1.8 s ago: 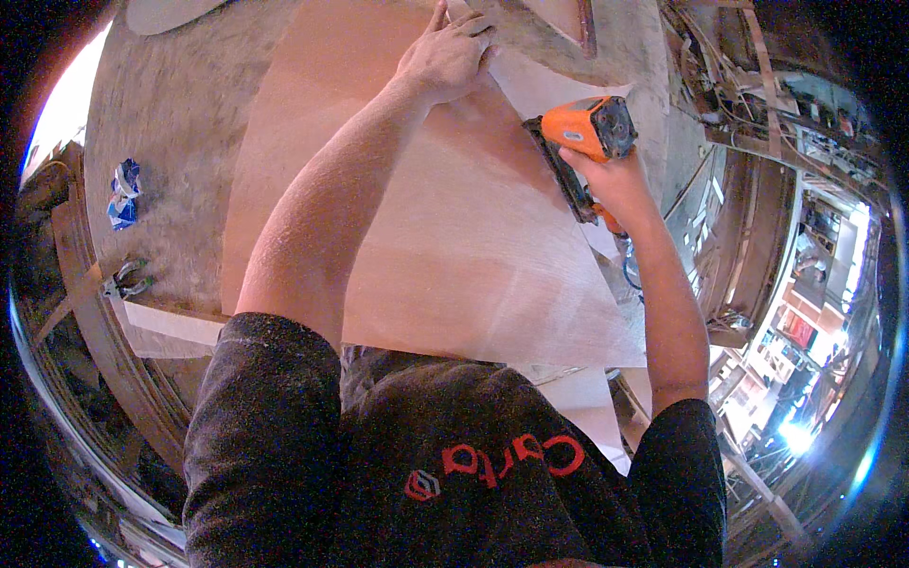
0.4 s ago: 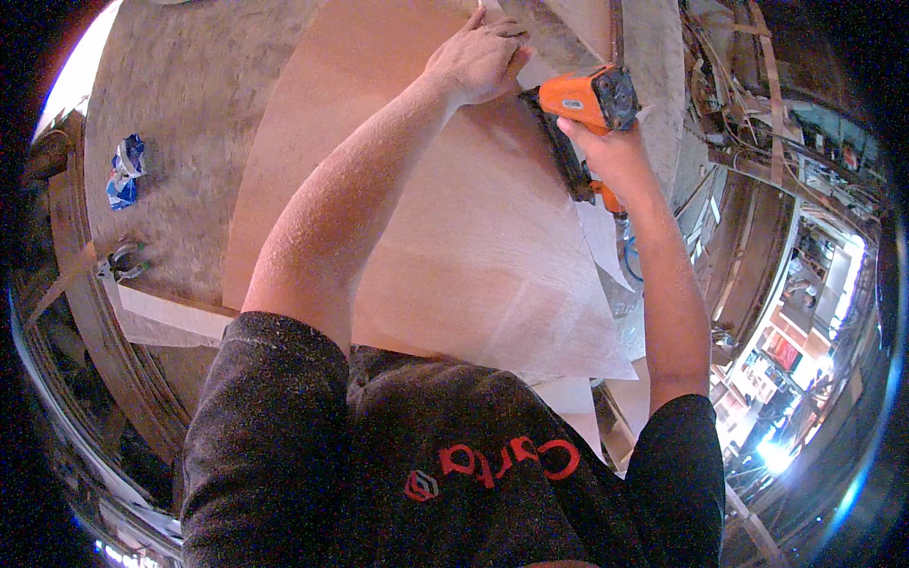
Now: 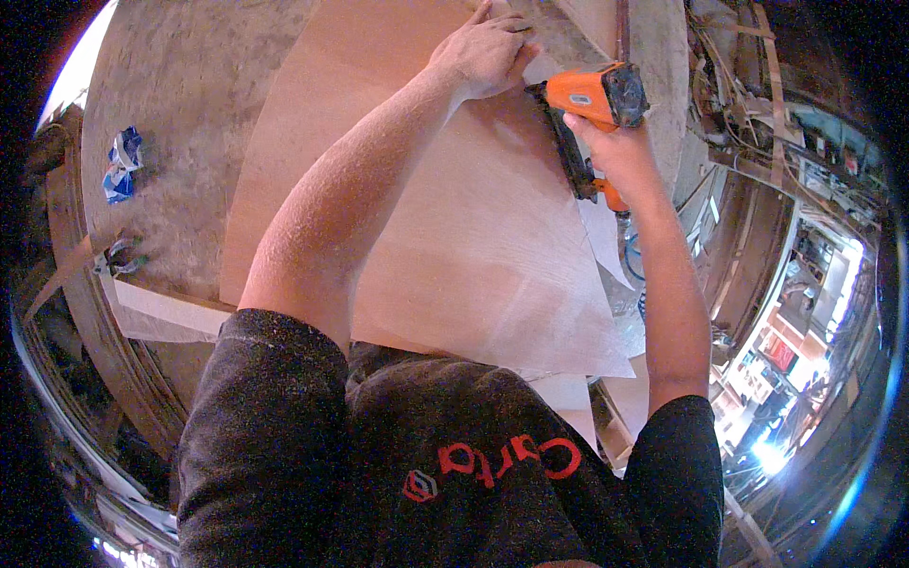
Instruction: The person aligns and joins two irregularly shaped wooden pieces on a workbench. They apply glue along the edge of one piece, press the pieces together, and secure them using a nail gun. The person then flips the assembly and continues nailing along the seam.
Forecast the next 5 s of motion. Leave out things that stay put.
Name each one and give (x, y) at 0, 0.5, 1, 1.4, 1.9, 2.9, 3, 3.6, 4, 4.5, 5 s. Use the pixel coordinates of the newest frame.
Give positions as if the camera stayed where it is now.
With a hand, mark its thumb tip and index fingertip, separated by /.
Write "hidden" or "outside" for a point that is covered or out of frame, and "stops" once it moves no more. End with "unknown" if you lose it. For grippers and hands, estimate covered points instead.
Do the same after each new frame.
orange pneumatic nail gun: (589, 104) (592, 107) (689, 117) (653, 45) (675, 79) stops
large tapered plywood sheet: (447, 220) (443, 212) (450, 223) (450, 223) (451, 220) (436, 218) (440, 217) (472, 328) (619, 453) hidden (825, 476)
curved three-pointed plywood piece: (548, 60) (541, 68) (579, 139) (579, 139) (579, 139) (583, 145) (587, 139) (639, 176) (788, 194) (812, 359) (569, 165)
left hand: (531, 50)/(521, 49) (524, 52)/(525, 32) (485, 76)/(503, 31) (379, 352)/(368, 348) (393, 322)/(405, 321) (429, 299)/(432, 277) (428, 295)/(431, 273) (449, 379)/(461, 369) (598, 533)/(623, 501) (555, 211)/(528, 93) (482, 425)/(491, 309)
right hand: (567, 119)/(578, 101) (580, 126)/(583, 118) (676, 125)/(683, 123) (644, 59)/(660, 49) (536, 334)/(554, 306) (522, 339)/(516, 322) (521, 339)/(516, 320) (550, 392)/(563, 393) (668, 440)/(686, 460) outside unknown

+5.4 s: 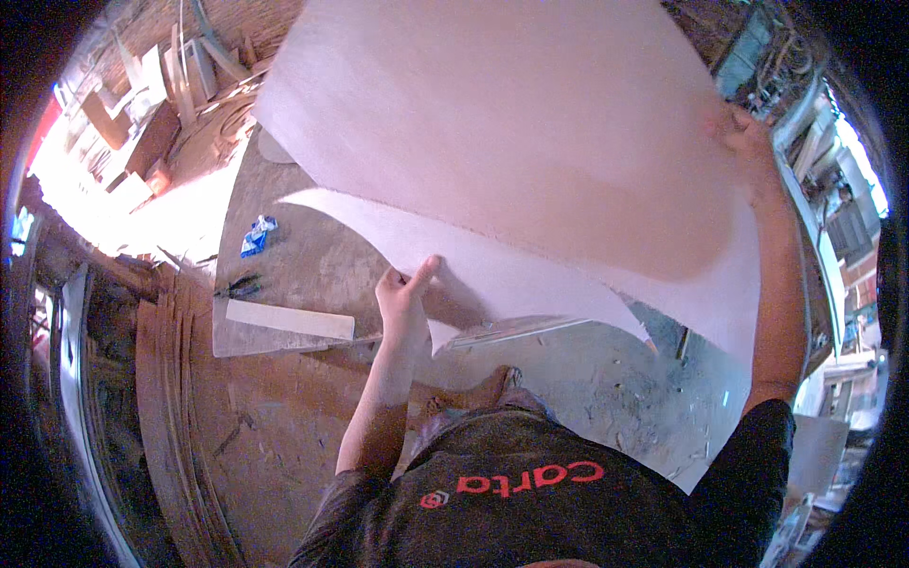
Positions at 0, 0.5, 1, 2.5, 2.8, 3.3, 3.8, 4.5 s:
orange pneumatic nail gun: (555, 133) (555, 133) (555, 133) (545, 130) (545, 129) (699, 182) (702, 228) (586, 243)
large tapered plywood sheet: (511, 135) (462, 219) (461, 256) (495, 239) stops
curved three-pointed plywood piece: (469, 277) (482, 337) (487, 354) (501, 322) (502, 324) (502, 324) (506, 324) (519, 316)
left hand: (434, 262)/(425, 261) (446, 342)/(439, 347) (465, 364)/(459, 372) (470, 348)/(466, 362) (464, 345)/(456, 349) (462, 322)/(457, 320) (486, 308)/(470, 284) (508, 311)/(485, 281)
right hand: (711, 121)/(706, 112) (582, 194)/(577, 186) (547, 208)/(547, 211) (552, 152)/(559, 142) (558, 147)/(558, 133) (707, 193)/(708, 173) (703, 244)/(704, 246) (594, 265)/(597, 251)

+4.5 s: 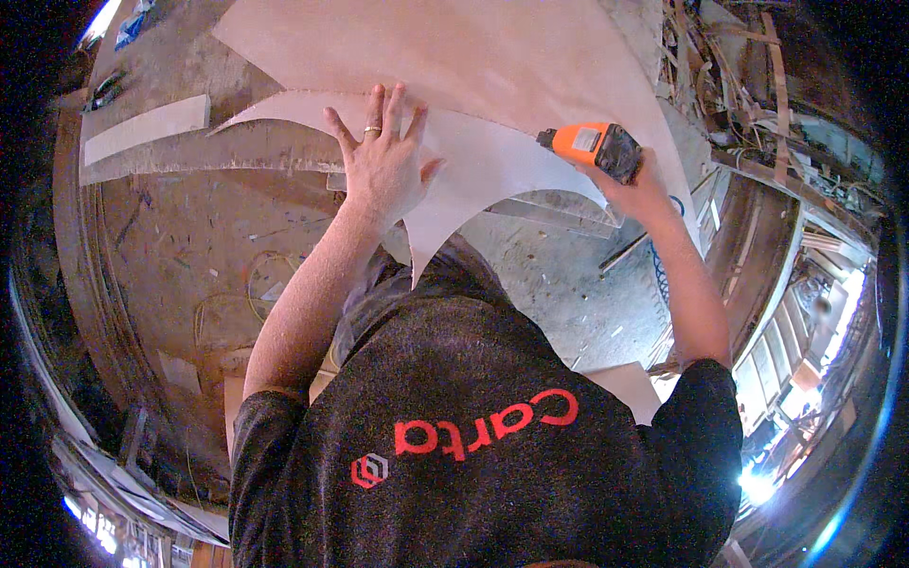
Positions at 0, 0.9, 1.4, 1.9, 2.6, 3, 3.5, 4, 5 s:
orange pneumatic nail gun: (594, 148) (591, 135) (544, 119) (535, 111) (468, 90) (456, 85) (401, 73) (364, 67) (532, 153)
curved three-pointed plywood piece: (452, 163) (453, 159) (451, 160) (446, 157) (439, 154) (437, 154) (445, 147) stops
right hand: (583, 171)/(598, 154) (586, 161)/(598, 143) (548, 146)/(558, 124) (544, 141)/(555, 116) (496, 118)/(502, 92) (485, 117)/(493, 89) (441, 106)/(453, 72) (414, 98)/(424, 63) (544, 193)/(554, 164)

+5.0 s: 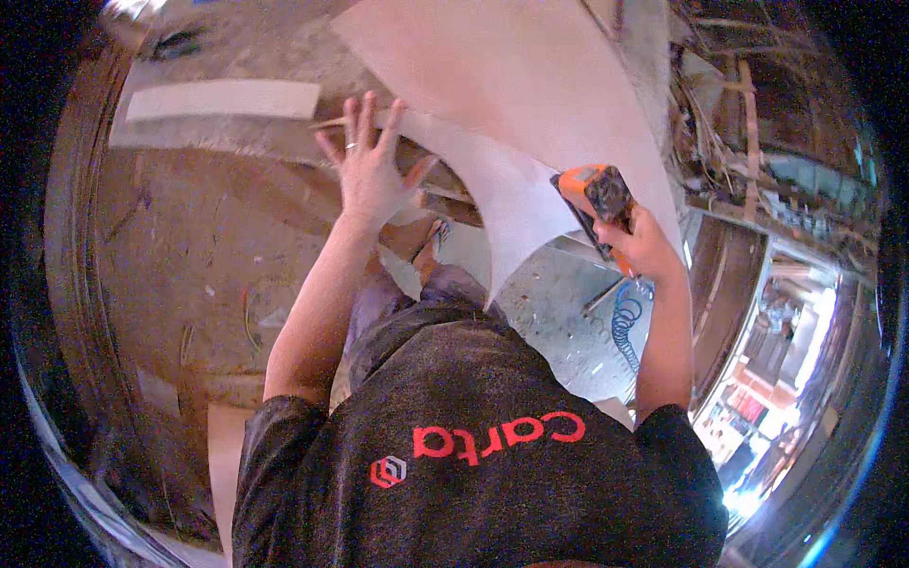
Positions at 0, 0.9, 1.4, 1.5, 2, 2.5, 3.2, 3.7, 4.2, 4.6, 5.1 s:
orange pneumatic nail gun: (595, 199) (694, 259) (705, 162) (696, 130) (660, 46) (665, 71) stops
hammer: hidden hidden outside outside outside outside (621, 190) (619, 193) (590, 193) (589, 191) (566, 172)
left hand: (430, 158)/(403, 101) (517, 201)/(518, 161) (518, 201)/(507, 162) (517, 204)/(506, 164) (525, 209)/(511, 170) unknown
right hand: (597, 230)/(599, 209) (692, 277)/(696, 262) (689, 167)/(700, 144) (677, 136)/(684, 111) (619, 40)/(614, 16) outside (612, 202)/(607, 206) (607, 206)/(610, 196) (582, 207)/(589, 181) (582, 206)/(587, 178) (563, 188)/(566, 158)

